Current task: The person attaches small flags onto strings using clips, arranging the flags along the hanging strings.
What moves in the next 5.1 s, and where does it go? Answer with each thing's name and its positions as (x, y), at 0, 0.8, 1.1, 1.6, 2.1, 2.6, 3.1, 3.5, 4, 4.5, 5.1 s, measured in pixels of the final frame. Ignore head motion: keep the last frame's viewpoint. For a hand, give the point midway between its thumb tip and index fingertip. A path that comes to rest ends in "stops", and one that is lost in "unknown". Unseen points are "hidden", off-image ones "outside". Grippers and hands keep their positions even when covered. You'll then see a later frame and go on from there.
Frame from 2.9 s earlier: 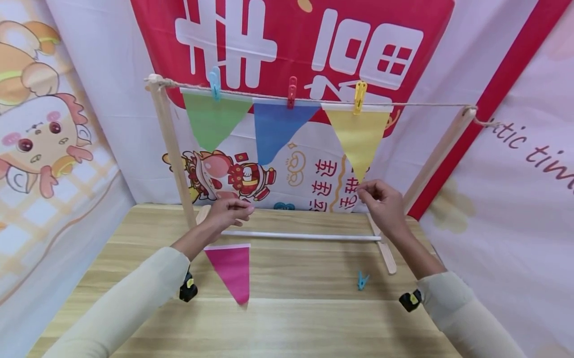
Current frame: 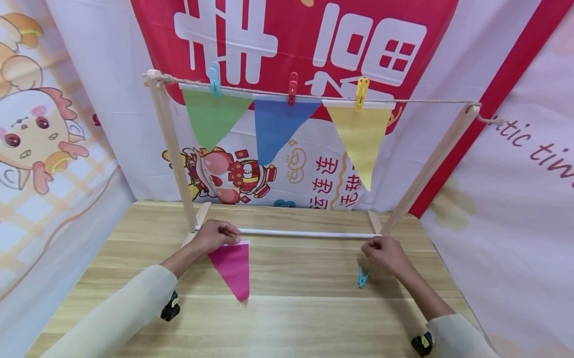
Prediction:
pink triangular flag: (234, 266) (234, 266) (234, 265) (237, 263) (237, 263) (235, 265) (239, 260) (247, 255) (260, 243) (270, 239) (277, 226)
teal clothespin: (362, 278) (362, 278) (362, 278) (362, 278) (362, 278) (365, 281) (365, 275) (363, 268) (364, 258) (367, 241) (366, 221)
left hand: (235, 237) (226, 241) (223, 241) (223, 242) (222, 243) (221, 243) (223, 240) (233, 233) (245, 223) (257, 216) (265, 203)
right hand: (359, 249) (358, 261) (356, 266) (354, 268) (353, 271) (353, 274) (354, 266) (354, 260) (356, 249) (359, 233) (357, 213)

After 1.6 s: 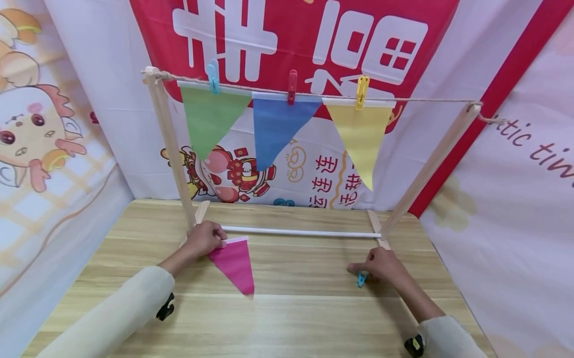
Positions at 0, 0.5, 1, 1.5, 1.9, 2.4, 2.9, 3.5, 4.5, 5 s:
pink triangular flag: (236, 262) (235, 262) (234, 264) (238, 259) (246, 254) (259, 242) (269, 238) (276, 225) (305, 209) (322, 210)
teal clothespin: (361, 278) (361, 278) (364, 281) (364, 274) (362, 267) (364, 257) (367, 240) (366, 221) (379, 193) (382, 184)
left hand: (222, 241) (221, 241) (220, 242) (222, 238) (232, 232) (244, 222) (256, 214) (264, 202) (292, 186) (310, 182)
right hand: (353, 268) (353, 270) (352, 273) (353, 266) (353, 260) (355, 248) (358, 232) (357, 212) (369, 182) (372, 173)

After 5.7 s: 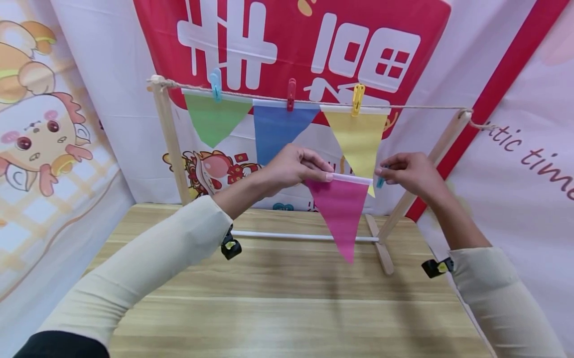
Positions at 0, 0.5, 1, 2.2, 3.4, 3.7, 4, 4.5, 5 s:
pink triangular flag: (342, 207) (348, 196) (356, 196) (366, 184) (387, 162) (398, 156) (402, 156) (418, 153) (422, 146)
teal clothespin: (381, 180) (389, 167) (396, 158) (415, 126) (419, 102) (422, 97) (425, 95) (431, 96) (434, 95)
left hand: (327, 174) (335, 167) (342, 162) (353, 153) (369, 130) (374, 125) (380, 126) (392, 123) (393, 117)
right hand: (372, 168) (379, 154) (388, 143) (409, 108) (417, 80) (421, 75) (424, 74) (430, 74) (434, 74)

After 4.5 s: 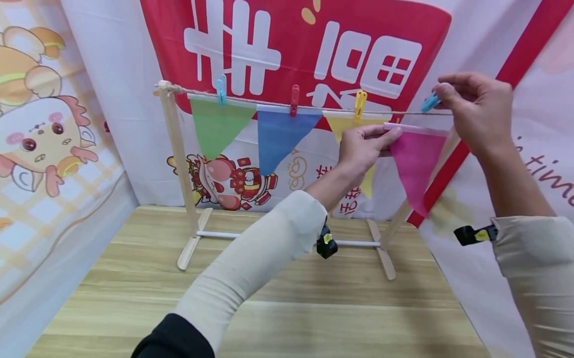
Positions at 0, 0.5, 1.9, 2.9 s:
pink triangular flag: (419, 157) (423, 150) (426, 146) (424, 144)
right hand: (431, 81) (434, 81) (429, 88) (426, 93)

